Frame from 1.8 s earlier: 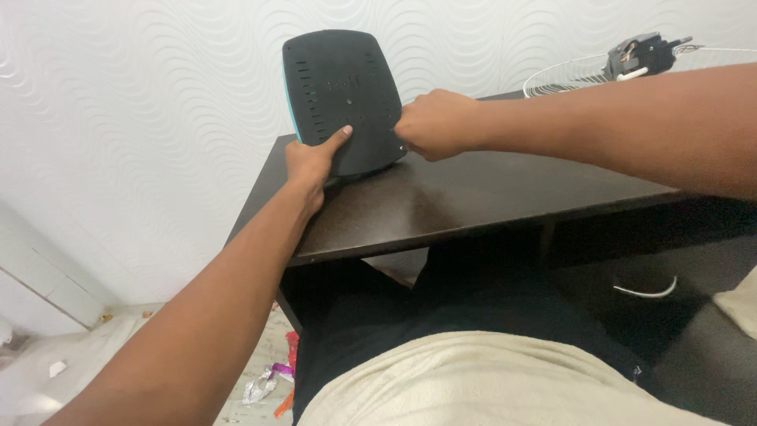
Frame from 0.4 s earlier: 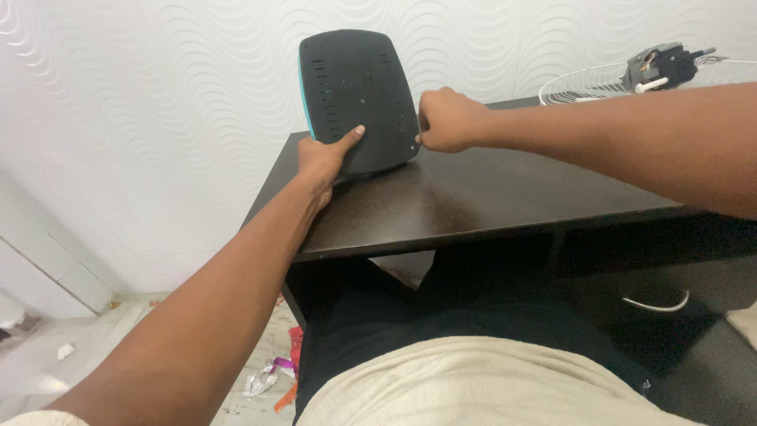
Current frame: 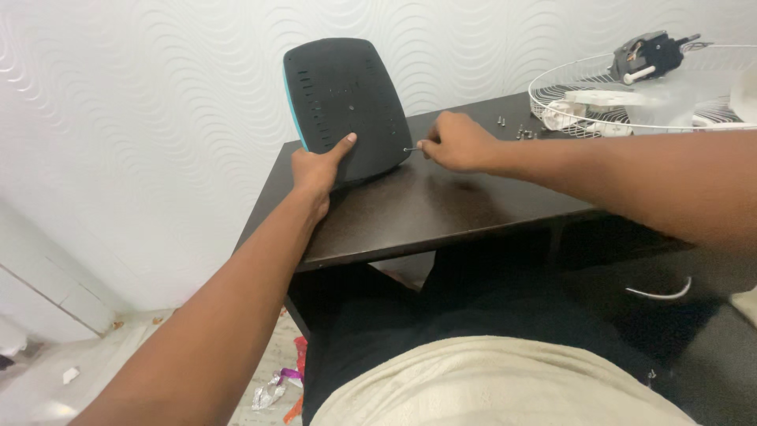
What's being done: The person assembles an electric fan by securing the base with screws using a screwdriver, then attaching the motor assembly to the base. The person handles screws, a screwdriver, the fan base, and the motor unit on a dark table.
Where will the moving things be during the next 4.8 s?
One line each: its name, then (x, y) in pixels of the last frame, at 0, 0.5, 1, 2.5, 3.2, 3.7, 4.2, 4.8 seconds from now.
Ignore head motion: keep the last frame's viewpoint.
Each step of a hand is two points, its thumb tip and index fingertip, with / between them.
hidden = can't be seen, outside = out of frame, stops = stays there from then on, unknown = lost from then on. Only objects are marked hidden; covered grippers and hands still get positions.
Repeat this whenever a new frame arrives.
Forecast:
black and teal fan base: (348, 110) (349, 110) (351, 108) (344, 114) (326, 118) (337, 111) (344, 94) (337, 90)
yellow screwdriver: (419, 147) (470, 163) (481, 169) stops
small silver screw: (405, 149) (406, 151) (407, 148) hidden (254, 143) (267, 137) (271, 122) (267, 118)
small silver screw: (498, 121) (499, 124) (500, 126) (416, 151) (409, 156) (406, 148) (415, 150) (403, 152)
left hand: (355, 138)/(340, 144) (355, 141)/(332, 136) (360, 146)/(332, 140) (342, 165)/(295, 141) (263, 119)/(288, 138) (309, 123)/(318, 135) (370, 151)/(363, 140) (365, 144)/(351, 137)
right hand: (419, 145)/(431, 155) (458, 158)/(475, 149) (503, 130)/(513, 119) (421, 153)/(424, 148) (411, 157)/(416, 150) (410, 154)/(412, 141) (416, 152)/(423, 128) (405, 155)/(405, 152)

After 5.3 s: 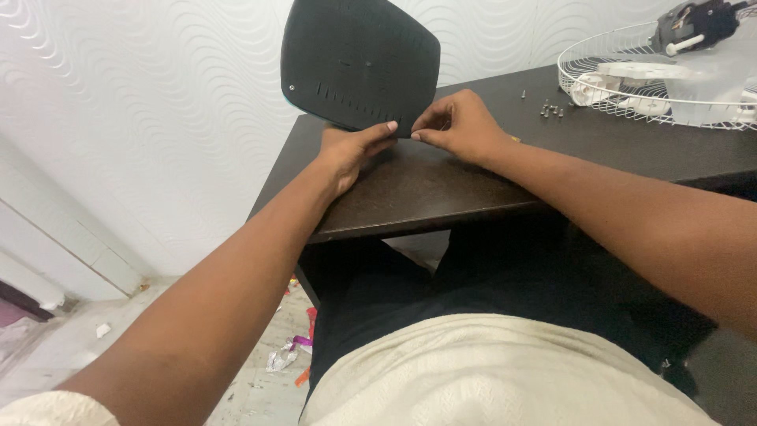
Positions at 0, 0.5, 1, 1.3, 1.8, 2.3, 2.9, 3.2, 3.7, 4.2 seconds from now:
yellow screwdriver: (515, 138) (515, 138) (515, 138) (485, 126) (442, 123) (443, 130) (434, 132) (442, 135) (444, 135) (434, 136)
right hand: (415, 137)/(416, 131) (414, 137)/(417, 131) (417, 145)/(417, 124) (477, 141)/(492, 122) (433, 129)/(435, 119) (440, 135)/(436, 125) (433, 130)/(438, 128) (433, 142)/(436, 127) (433, 140)/(441, 132) (432, 136)/(452, 136)

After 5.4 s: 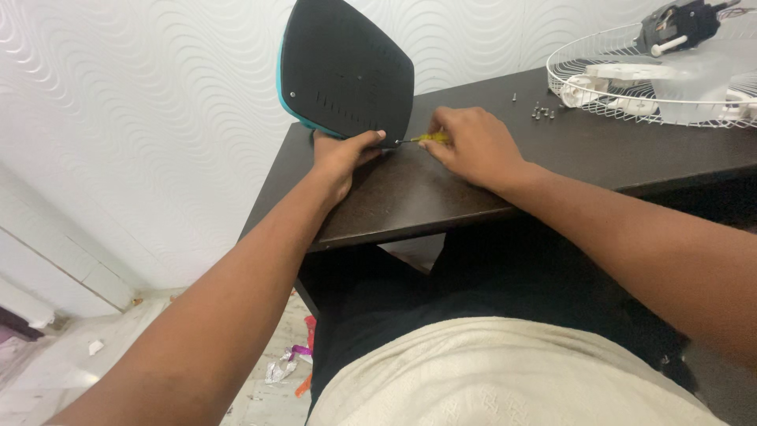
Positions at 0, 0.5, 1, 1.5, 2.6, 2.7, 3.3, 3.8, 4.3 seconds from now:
yellow screwdriver: (431, 138) (429, 139) (432, 139) (421, 141) (408, 142) (408, 143) (410, 143) (422, 137) (413, 143)
small silver screw: (292, 93) (296, 93) (296, 91) (298, 81) (299, 81) (299, 81) (301, 79) (302, 78) (302, 70)
right hand: (427, 145)/(438, 132) (425, 143)/(441, 137) (423, 145)/(439, 137) (420, 149)/(429, 142) (422, 152)/(428, 141) (418, 154)/(429, 144) (420, 152)/(420, 139) (421, 149)/(429, 141) (419, 158)/(416, 146)

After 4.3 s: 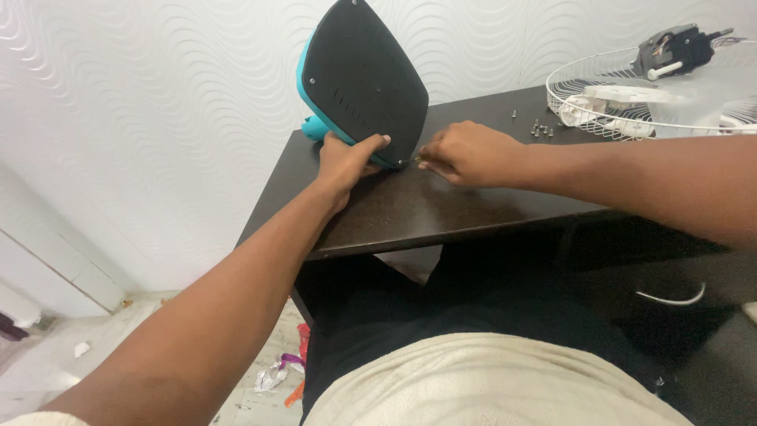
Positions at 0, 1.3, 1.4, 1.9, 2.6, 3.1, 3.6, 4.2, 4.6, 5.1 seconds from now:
black and teal fan base: (363, 86) (355, 90) (356, 93) (359, 92) (348, 89) (362, 86) (344, 73) (352, 81) (356, 84) (362, 87)
yellow screwdriver: (420, 157) (503, 155) stops
small silver screw: (312, 80) (296, 92) (294, 93) (296, 84) (295, 38) (309, 29) (270, 38) (285, 35) (292, 35) (300, 36)
small silver screw: (513, 115) (513, 115) (513, 115) (510, 127) (419, 135) (420, 134) (424, 124) (427, 119) (429, 120) (427, 126)
left hand: (385, 137)/(364, 130) (377, 136)/(359, 128) (375, 137)/(359, 130) (374, 129)/(347, 129) (370, 140)/(331, 125) (377, 131)/(347, 121) (361, 116)/(344, 117) (366, 123)/(349, 122) (368, 128)/(350, 127) (371, 131)/(351, 128)
right hand: (423, 172)/(420, 160) (495, 108)/(499, 100) (514, 108)/(510, 98) (509, 122)/(505, 118) (417, 138)/(411, 134) (418, 142)/(423, 139) (420, 132)/(429, 134) (427, 130)/(428, 125) (427, 131)/(428, 130) (427, 137)/(427, 129)

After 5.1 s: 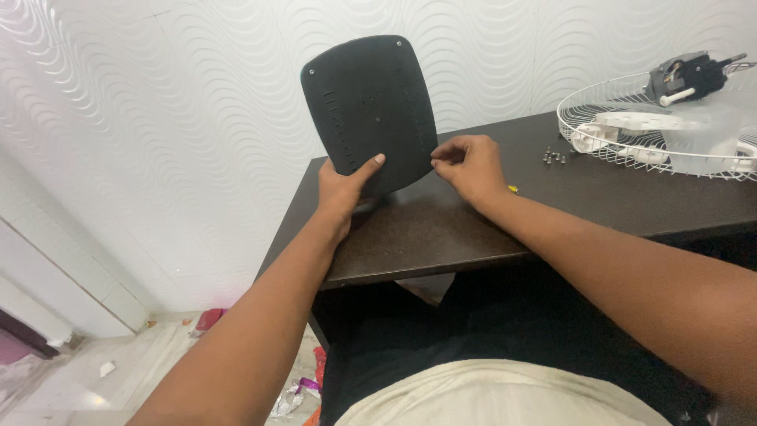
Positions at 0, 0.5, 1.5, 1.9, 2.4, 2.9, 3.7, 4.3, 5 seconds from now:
black and teal fan base: (370, 116) (373, 119) (372, 117) (373, 117) (377, 119) (379, 121) (390, 123) stops
yellow screwdriver: (512, 188) (512, 188) (512, 188) (482, 182) (485, 174) (482, 183) (476, 193) (481, 188) (474, 189)
small silver screw: (311, 72) (318, 71) (317, 69) (320, 69) (325, 69) (327, 69) (345, 65) stops
small silver screw: (432, 160) (433, 165) (435, 161) (435, 163) (437, 167) (439, 169) (442, 179) stops
left hand: (380, 158)/(361, 154) (382, 161)/(364, 158) (384, 159)/(361, 157) (384, 159)/(362, 154) (386, 162)/(365, 156) (388, 162)/(368, 154) stops
right hand: (435, 161)/(435, 154) (436, 166)/(439, 159) (433, 169)/(439, 151) (484, 184)/(494, 179) (471, 165)/(474, 159) (469, 171)/(473, 165) (460, 181)/(471, 177) (467, 173)/(479, 170) (464, 173)/(476, 172)

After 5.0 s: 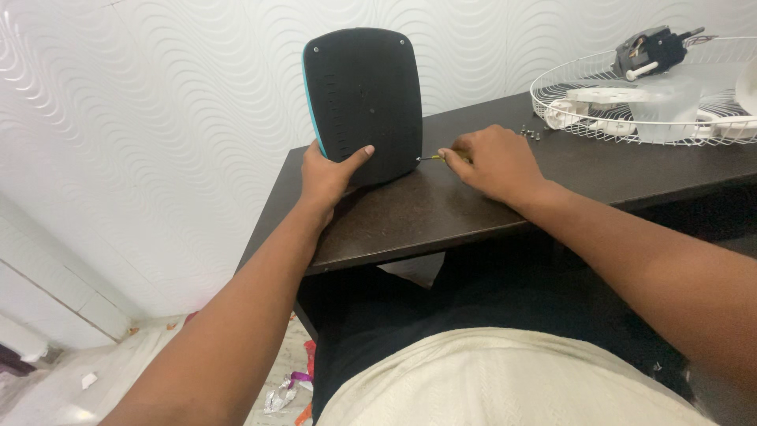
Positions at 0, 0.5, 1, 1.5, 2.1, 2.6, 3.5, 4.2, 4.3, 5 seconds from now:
yellow screwdriver: (445, 155) (448, 155) (446, 156) (445, 156) (441, 155) (442, 153) (426, 155) (434, 150) (425, 153) (433, 151)
right hand: (441, 154)/(454, 154) (441, 159)/(453, 156) (444, 165)/(451, 147) (447, 164)/(453, 144) (441, 158)/(455, 155) (442, 161)/(448, 142) (435, 155)/(455, 159) (434, 163)/(440, 145) (432, 163)/(443, 150) (432, 159)/(431, 151)

